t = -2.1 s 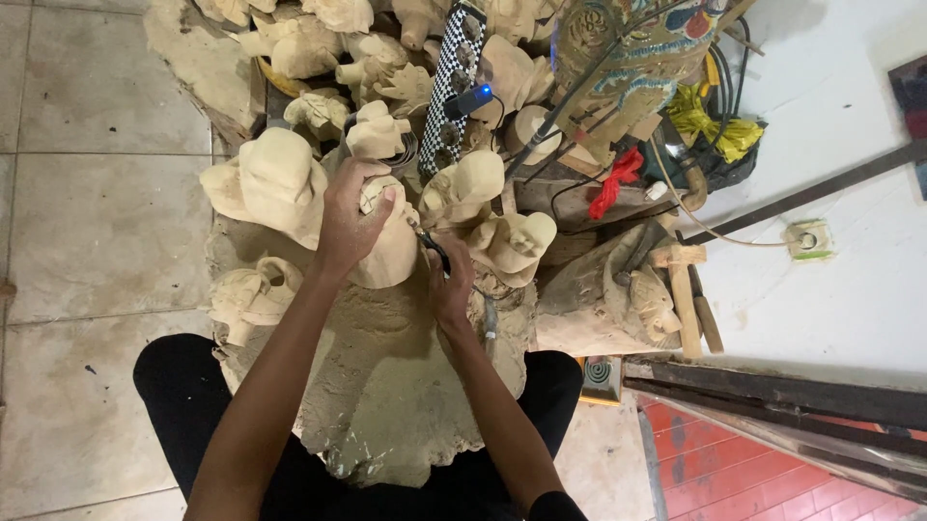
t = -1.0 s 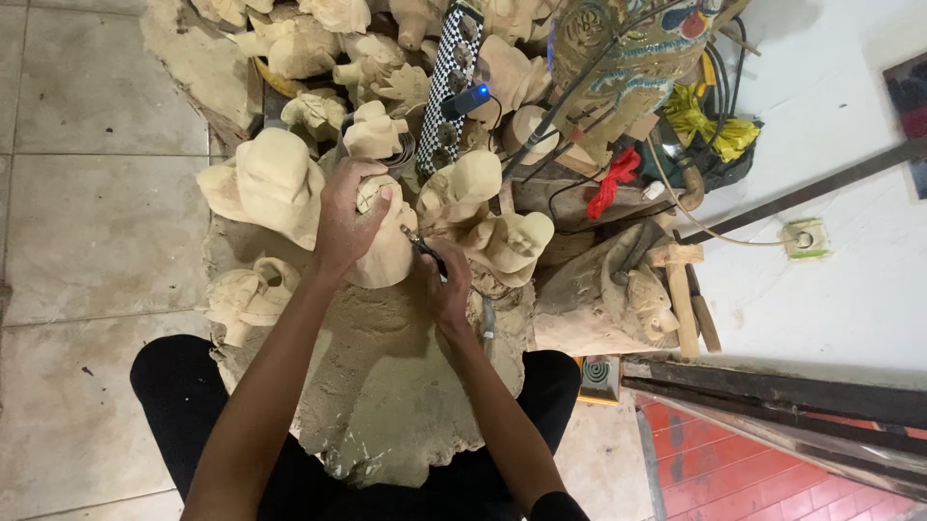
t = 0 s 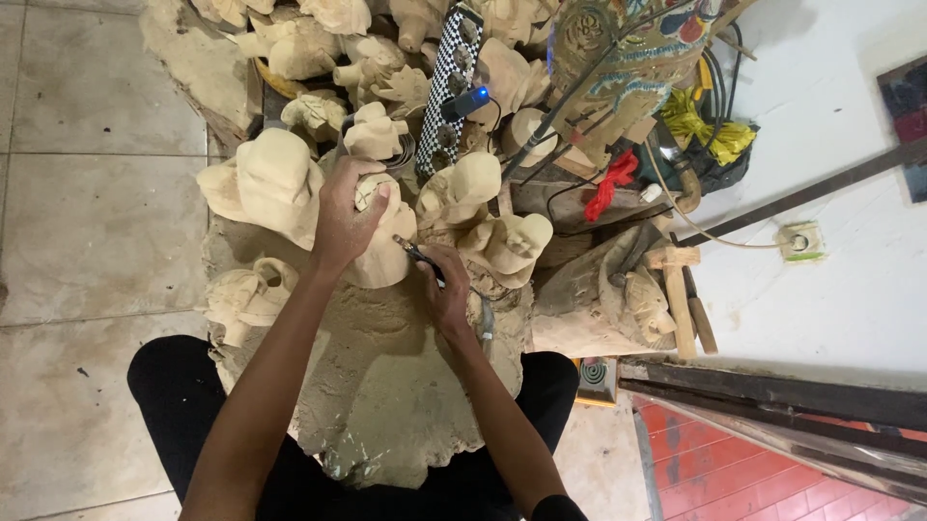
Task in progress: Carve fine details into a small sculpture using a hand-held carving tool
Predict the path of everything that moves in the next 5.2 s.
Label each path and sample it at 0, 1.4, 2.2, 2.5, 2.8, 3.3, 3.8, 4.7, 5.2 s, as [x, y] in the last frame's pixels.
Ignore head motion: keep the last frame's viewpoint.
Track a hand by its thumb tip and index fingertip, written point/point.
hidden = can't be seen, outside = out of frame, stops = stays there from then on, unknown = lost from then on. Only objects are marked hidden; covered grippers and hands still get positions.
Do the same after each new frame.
black rotary carving tool: [424, 259] [435, 246] [432, 251] [427, 253] [425, 255] [422, 259] [416, 265] [431, 241] [426, 245]
right hand: [422, 257]/[420, 247] [433, 242]/[433, 229] [426, 245]/[426, 237] [422, 251]/[423, 243] [421, 253]/[421, 246] [419, 257]/[420, 248] [415, 264]/[413, 253] [427, 237]/[424, 226] [424, 241]/[421, 235]

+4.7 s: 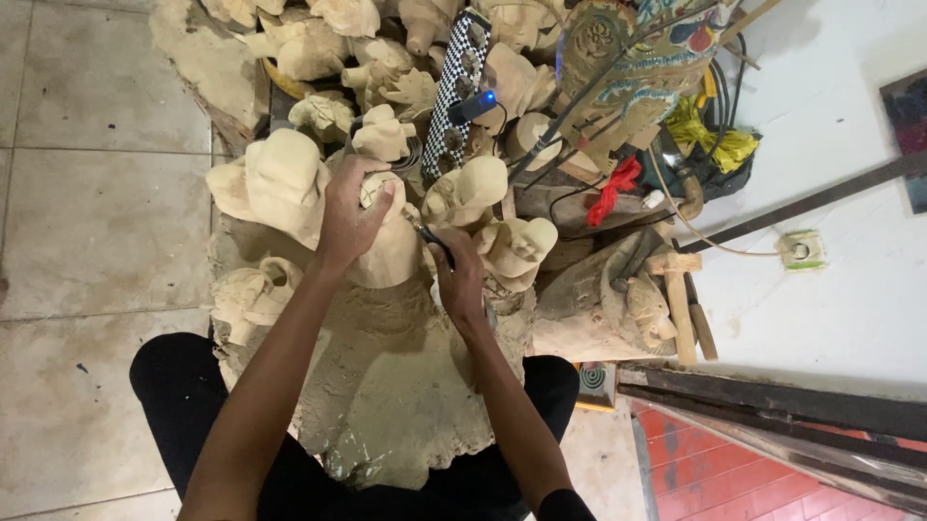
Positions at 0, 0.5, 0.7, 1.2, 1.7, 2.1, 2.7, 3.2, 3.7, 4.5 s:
black rotary carving tool: [436, 243] [431, 247] [429, 248] [431, 250] [435, 246] [438, 243] [432, 251] [430, 254] [419, 262] [422, 256]
right hand: [433, 239]/[429, 228] [429, 243]/[426, 237] [428, 244]/[425, 236] [433, 249]/[429, 235] [434, 245]/[432, 236] [435, 238]/[433, 232] [427, 245]/[425, 236] [427, 248]/[425, 248] [421, 261]/[416, 249] [424, 259]/[420, 247]

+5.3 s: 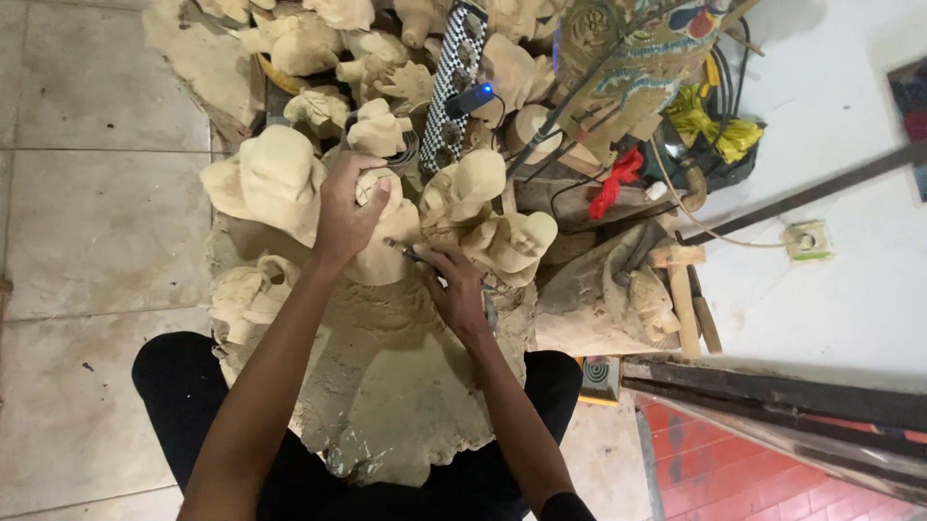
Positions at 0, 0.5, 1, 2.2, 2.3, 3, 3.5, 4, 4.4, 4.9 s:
small pale wooden figurine: [382, 229] [381, 229] [382, 230] [400, 243] [399, 243] [395, 236] [390, 233] [404, 231] stops
black rotary carving tool: [419, 256] [432, 243] [433, 238] [456, 249] [452, 251] [445, 245] [437, 244] [447, 238] stops
left hand: [385, 173]/[383, 160] [389, 176]/[385, 164] [386, 175]/[382, 163] [417, 188]/[424, 179] [417, 187]/[418, 176] [400, 258]/[383, 176] [407, 291]/[374, 205] [416, 303]/[394, 205] [411, 308]/[399, 203] [411, 298]/[401, 202]
right hand: [424, 259]/[416, 244] [430, 241]/[429, 235] [435, 234]/[429, 229] [453, 247]/[451, 235] [450, 251]/[447, 239] [445, 244]/[442, 234] [433, 243]/[432, 234] [443, 235]/[440, 227] stops

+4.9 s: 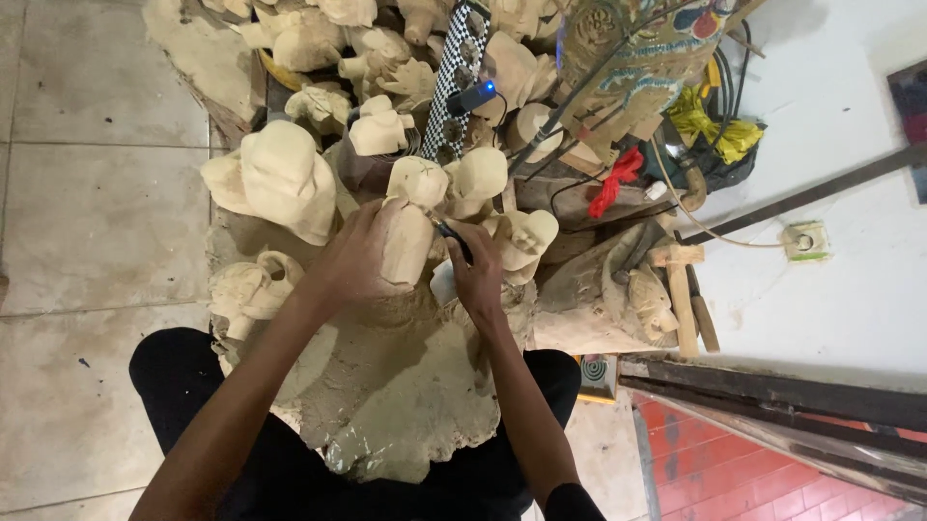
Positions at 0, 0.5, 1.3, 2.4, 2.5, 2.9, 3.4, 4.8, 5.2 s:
black rotary carving tool: [453, 237] [444, 240] [444, 234] [432, 239] [431, 244] [431, 240] [429, 250] [449, 246] [432, 254]
left hand: [412, 296]/[402, 201] [406, 295]/[397, 198] [406, 295]/[399, 198] [412, 299]/[400, 193] [407, 298]/[400, 195] [409, 297]/[401, 195] [407, 296]/[400, 191] [408, 302]/[395, 191] [401, 299]/[386, 187]
right hand: [450, 233]/[446, 221] [441, 241]/[438, 228] [441, 232]/[441, 220] [427, 240]/[423, 223] [428, 245]/[425, 229] [430, 243]/[427, 231] [426, 251]/[424, 239] [446, 243]/[441, 231] [432, 252]/[426, 238]

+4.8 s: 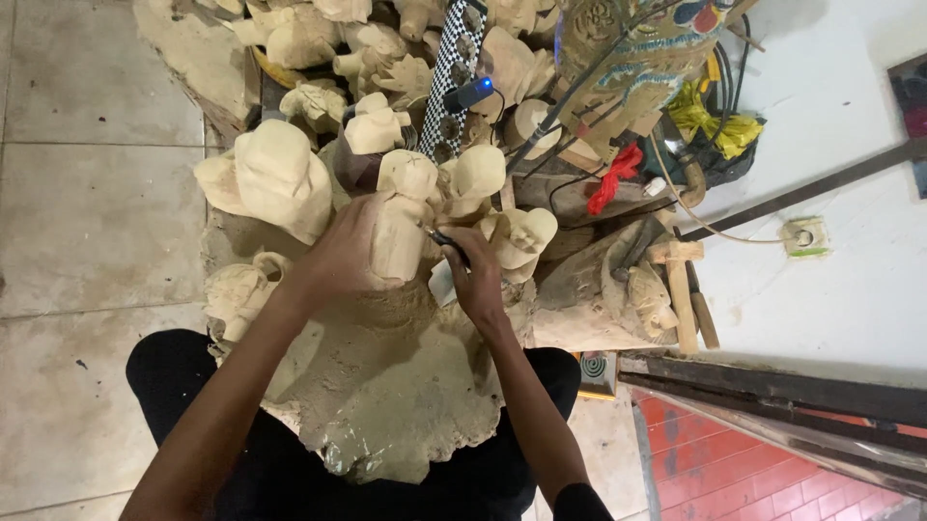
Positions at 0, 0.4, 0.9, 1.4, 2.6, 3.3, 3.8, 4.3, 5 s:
black rotary carving tool: [448, 243] [430, 251] [454, 234] [437, 241] [442, 233] [439, 233] [437, 241] [436, 241] [434, 268]
left hand: [406, 301]/[392, 188] [398, 297]/[383, 184] [397, 297]/[382, 182] [402, 288]/[387, 184] [405, 286]/[388, 194] [422, 293]/[399, 186] [413, 289]/[400, 186] [409, 294]/[403, 196] [405, 282]/[404, 188]
right hand: [444, 240]/[439, 228] [430, 249]/[424, 236] [452, 229]/[447, 216] [433, 238]/[431, 224] [438, 230]/[434, 220] [431, 230]/[430, 218] [430, 243]/[429, 230] [429, 240]/[427, 226] [429, 266]/[425, 256]

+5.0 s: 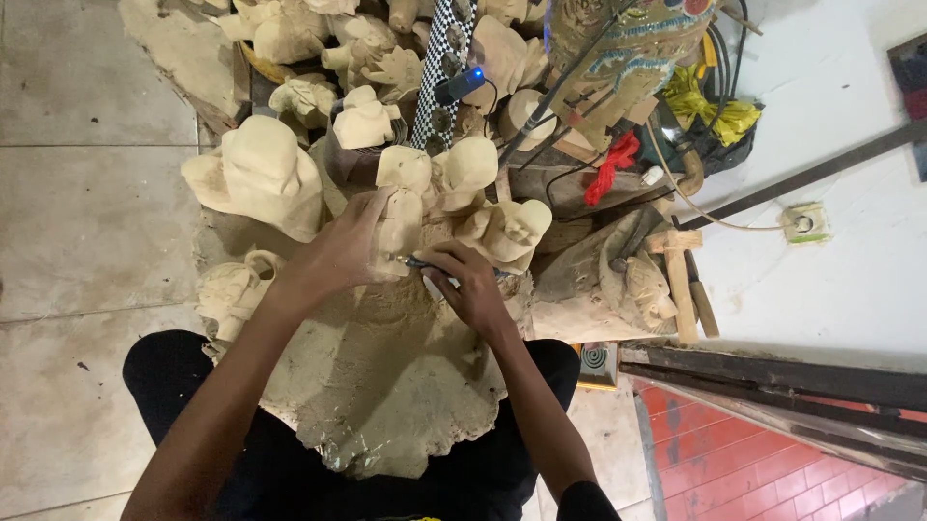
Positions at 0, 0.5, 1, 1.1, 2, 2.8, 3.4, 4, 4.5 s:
black rotary carving tool: [427, 265] [427, 255] [419, 266] [414, 272] [428, 260] [461, 256] [420, 263] [426, 244] [433, 237]
left hand: [398, 280]/[395, 185] [405, 299]/[399, 189] [395, 296]/[391, 183] [401, 292]/[389, 182] [396, 288]/[385, 185] [407, 279]/[407, 198] [370, 272]/[377, 198] [383, 277]/[373, 196] [387, 291]/[379, 202]
right hand: [422, 263]/[418, 253] [423, 255]/[419, 244] [415, 268]/[411, 253] [413, 272]/[408, 256] [418, 263]/[416, 249] [449, 253]/[448, 244] [412, 265]/[410, 251] [423, 244]/[420, 230] [428, 234]/[425, 222]

